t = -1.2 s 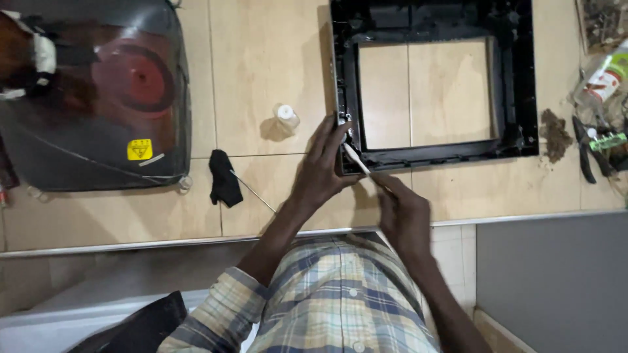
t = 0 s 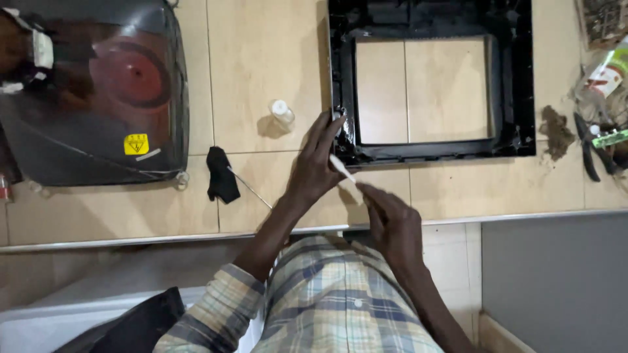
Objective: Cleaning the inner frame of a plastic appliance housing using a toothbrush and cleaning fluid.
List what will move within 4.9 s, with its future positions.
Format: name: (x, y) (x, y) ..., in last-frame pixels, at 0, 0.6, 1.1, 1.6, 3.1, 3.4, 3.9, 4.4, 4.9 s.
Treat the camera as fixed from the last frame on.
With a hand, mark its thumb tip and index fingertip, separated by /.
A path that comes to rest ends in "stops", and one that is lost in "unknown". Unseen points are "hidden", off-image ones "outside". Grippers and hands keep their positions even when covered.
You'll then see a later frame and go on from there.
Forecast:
white toothbrush: (349, 176) (360, 180) (367, 156) (375, 153) (382, 142) (379, 135) (371, 134) (369, 135) (368, 129)
left hand: (362, 167)/(345, 120) (360, 167)/(344, 118) (363, 166)/(344, 118) (362, 166)/(345, 117) (372, 166)/(352, 108) (374, 164)/(354, 107) (368, 152)/(352, 108) (370, 155)/(349, 108) (366, 153)/(342, 109)
right hand: (367, 202)/(356, 184) (381, 205)/(371, 190) (390, 173)/(377, 158) (396, 157)/(382, 151) (400, 149)/(381, 138) (394, 146)/(374, 137) (385, 163)/(371, 143) (383, 169)/(369, 145) (380, 157)/(366, 134)

